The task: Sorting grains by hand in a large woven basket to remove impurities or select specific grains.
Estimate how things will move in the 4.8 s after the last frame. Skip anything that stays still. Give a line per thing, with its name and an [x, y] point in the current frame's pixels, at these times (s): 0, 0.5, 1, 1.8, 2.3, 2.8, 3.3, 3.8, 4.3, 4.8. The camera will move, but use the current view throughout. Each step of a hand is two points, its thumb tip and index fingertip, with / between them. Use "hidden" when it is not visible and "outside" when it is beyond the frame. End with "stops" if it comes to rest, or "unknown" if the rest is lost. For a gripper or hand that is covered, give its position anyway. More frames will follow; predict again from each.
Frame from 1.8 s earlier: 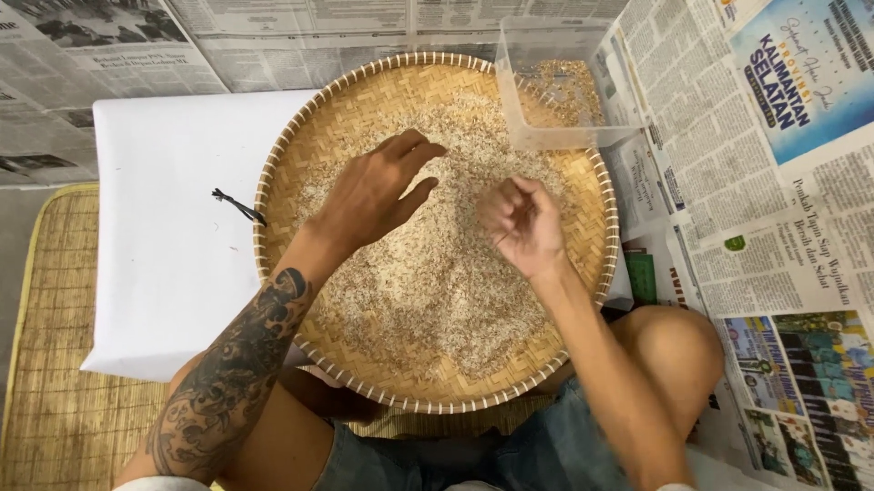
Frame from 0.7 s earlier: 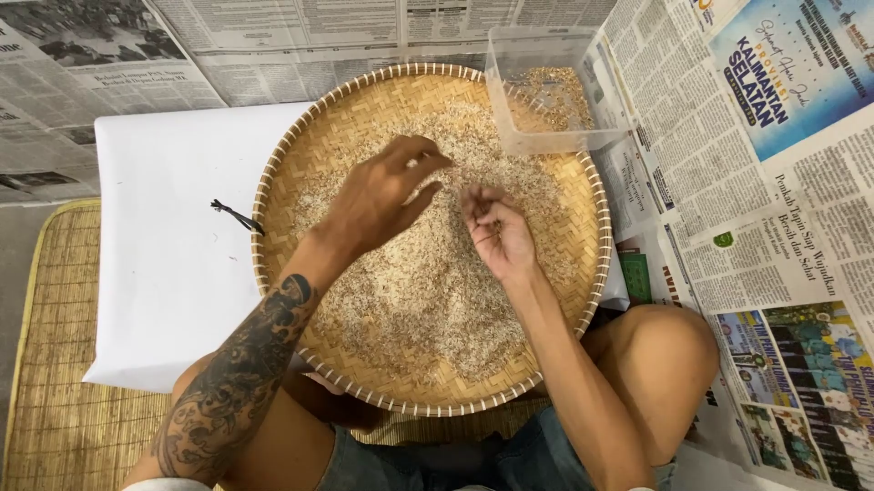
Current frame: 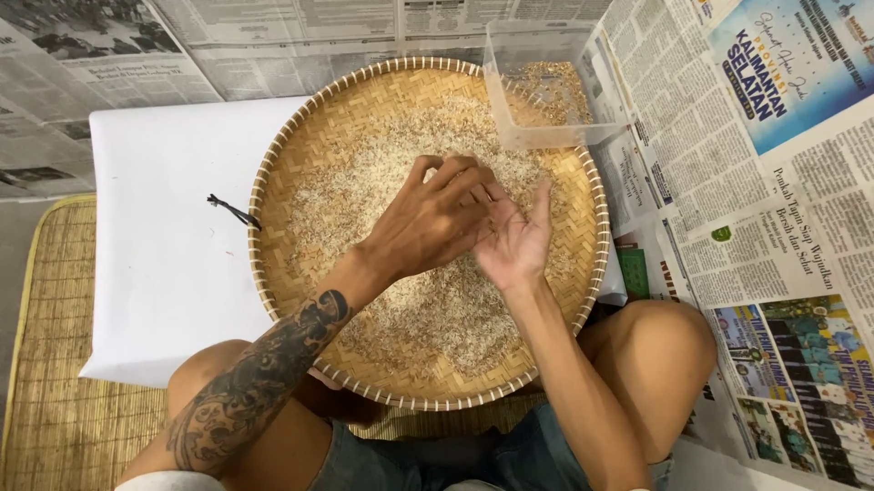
pile of rice grains: [426, 277] [426, 277] [426, 277] [426, 277] [426, 277] [426, 277] [426, 277] [426, 277] [431, 259] [438, 253]
left hand: [483, 219]/[478, 218] [485, 218]/[482, 218] [483, 213]/[478, 211] [469, 220]/[458, 218] [480, 219]/[475, 223] [492, 209]/[492, 204] [478, 228]/[476, 225] [435, 178]/[433, 163] [452, 242]/[440, 183] [451, 242]/[454, 207]
right hand: [547, 188]/[481, 171] [563, 188]/[479, 161] [552, 193]/[479, 168] [535, 189]/[486, 175] [514, 195]/[481, 178] [496, 203]/[475, 204] [499, 201]/[470, 194] [555, 84]/[543, 88] [610, 8]/[565, 11] [484, 185]/[477, 176]

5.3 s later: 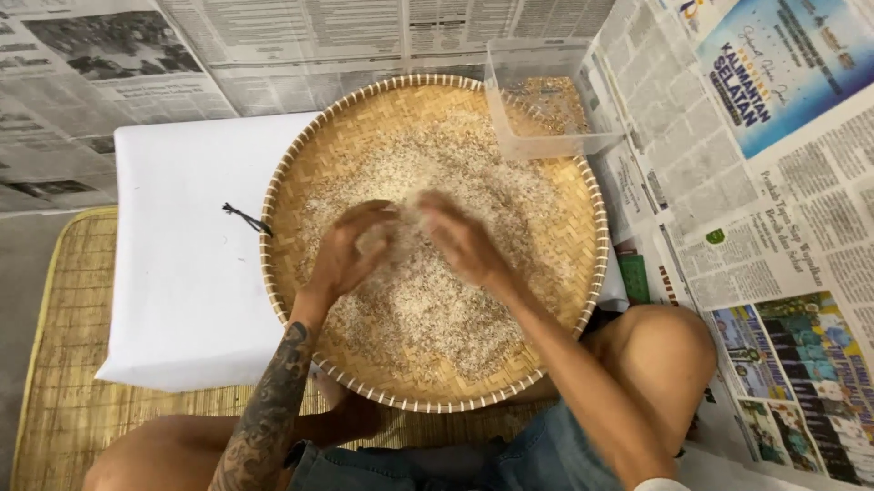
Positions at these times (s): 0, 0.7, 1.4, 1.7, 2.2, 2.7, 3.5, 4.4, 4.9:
left hand: [391, 240]/[399, 214] [428, 189]/[436, 169] [395, 190]/[392, 175] [431, 187]/[442, 167] [401, 205]/[403, 195] [408, 209]/[407, 200] [426, 201]/[429, 188] [404, 208]/[410, 184] [409, 217]/[414, 201]
right hand: [428, 225]/[414, 204] [497, 176]/[461, 161] [518, 182]/[503, 178] [494, 181]/[456, 170] [477, 202]/[470, 198] [436, 212]/[433, 207] [478, 178]/[474, 173] [568, 74]/[567, 68] [463, 208]/[459, 202]

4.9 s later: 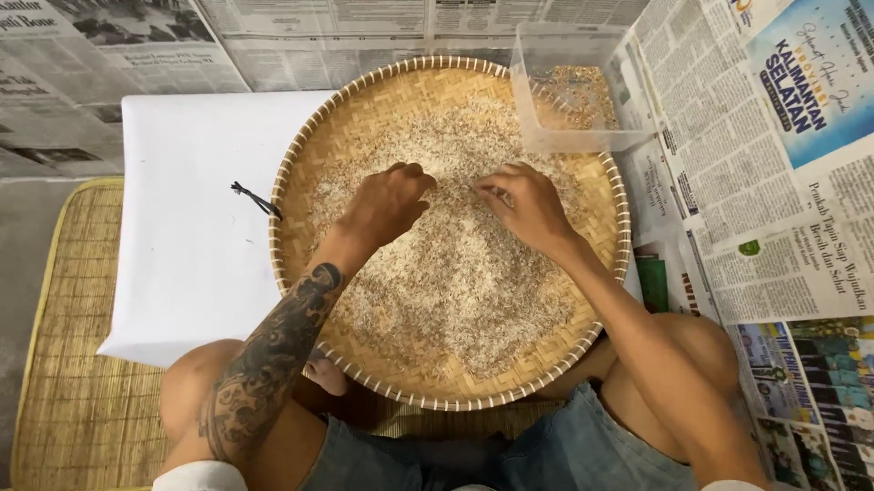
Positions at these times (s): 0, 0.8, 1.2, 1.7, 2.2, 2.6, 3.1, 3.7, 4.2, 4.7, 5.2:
pile of rice grains: [448, 248] [448, 248] [448, 248] [448, 248] [448, 248] [450, 243] [437, 254] [427, 260] [431, 254] stops
left hand: [423, 204]/[429, 187] [460, 173]/[464, 163] [468, 177]/[473, 172] [439, 173]/[440, 168] [430, 188]/[431, 168] [404, 190]/[392, 171] [391, 203]/[382, 190] [392, 208]/[386, 195] [422, 194]/[427, 183] [442, 178]/[441, 178] [461, 162]/[463, 160]
right hand: [481, 197]/[476, 190] [496, 165]/[484, 171] [484, 178]/[478, 183] [480, 181]/[475, 188] [578, 74]/[576, 90] [531, 192]/[520, 189] [528, 198]/[501, 177] [518, 167]/[480, 141] [474, 189]/[471, 185] [466, 180]/[464, 178] [490, 176]/[484, 175]

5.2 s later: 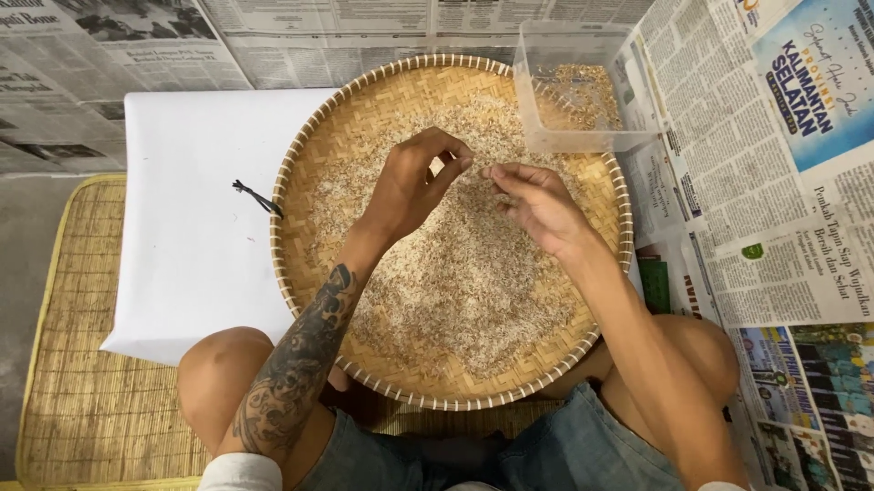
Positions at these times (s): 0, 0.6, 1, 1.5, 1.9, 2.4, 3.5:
left hand: [465, 161]/[468, 159] [437, 174]/[438, 174] [429, 183]/[428, 183] [453, 174]/[457, 172] [458, 184]/[467, 177] [506, 231]/[505, 218] [479, 201]/[476, 202]
right hand: [494, 175]/[488, 174] [474, 194]/[477, 195] [463, 204]/[458, 204] [493, 172]/[475, 171] [503, 167]/[472, 180] [552, 153]/[484, 161] [553, 162]/[476, 168]

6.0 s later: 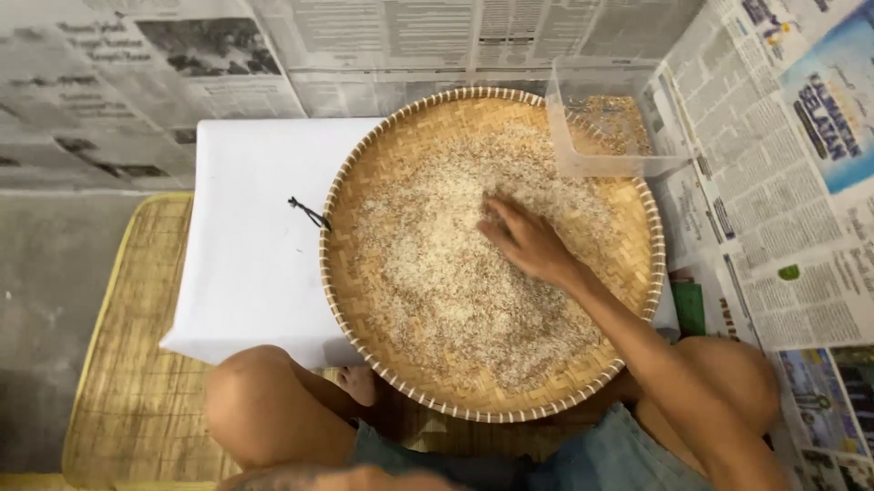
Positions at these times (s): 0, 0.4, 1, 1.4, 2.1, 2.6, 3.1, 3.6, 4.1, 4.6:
pile of rice grains: [478, 262] [478, 262] [455, 253] [454, 242] [442, 248] [451, 249] [457, 244] [456, 246] [461, 249] [472, 253]
left hand: [538, 464]/[557, 456] [426, 187]/[399, 168] [457, 184]/[456, 161] [317, 143]/[337, 118] [324, 150]/[343, 129] [373, 179]/[369, 161] [391, 193]/[384, 171] [389, 202]/[383, 184] [387, 209]/[386, 192] [425, 240]/[428, 226]
right hand: [482, 210]/[483, 189] [490, 219]/[487, 201] [489, 230]/[478, 215] [359, 297]/[346, 269] [434, 203]/[428, 179] [454, 204]/[443, 175] [419, 250]/[408, 207] [425, 237]/[428, 200] [452, 204]/[429, 161] [531, 224]/[520, 235]

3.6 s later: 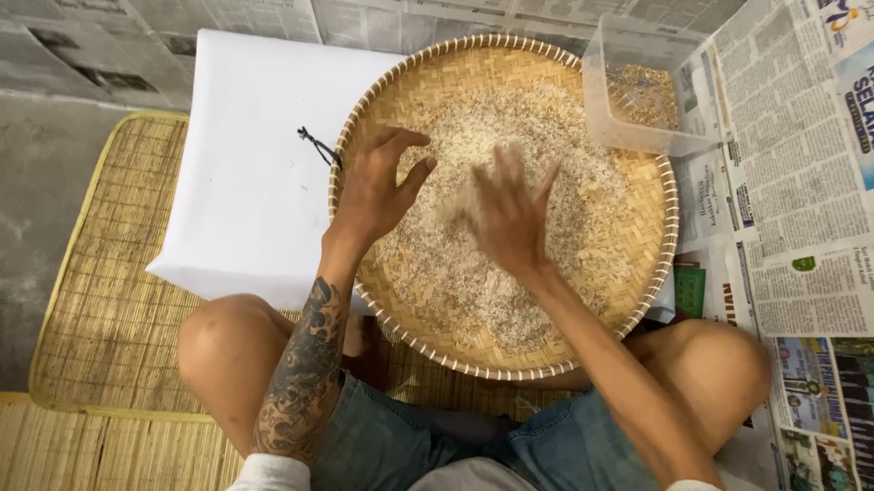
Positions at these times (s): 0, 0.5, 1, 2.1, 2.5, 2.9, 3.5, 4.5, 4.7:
left hand: [430, 161]/[426, 141] [428, 168]/[428, 150] [453, 207]/[457, 192] [481, 165]/[489, 158] [487, 166]/[494, 163] [479, 156]/[483, 152] [524, 161]/[531, 157] [506, 159]/[512, 158] [521, 158]/[529, 157]
right hand: [455, 203]/[465, 164] [486, 172]/[474, 122] [564, 203]/[553, 212] [546, 199]/[546, 180] [545, 197]/[542, 180] [532, 171]/[528, 164] [569, 166]/[557, 168] [558, 174]/[548, 180] [556, 176]/[543, 181]

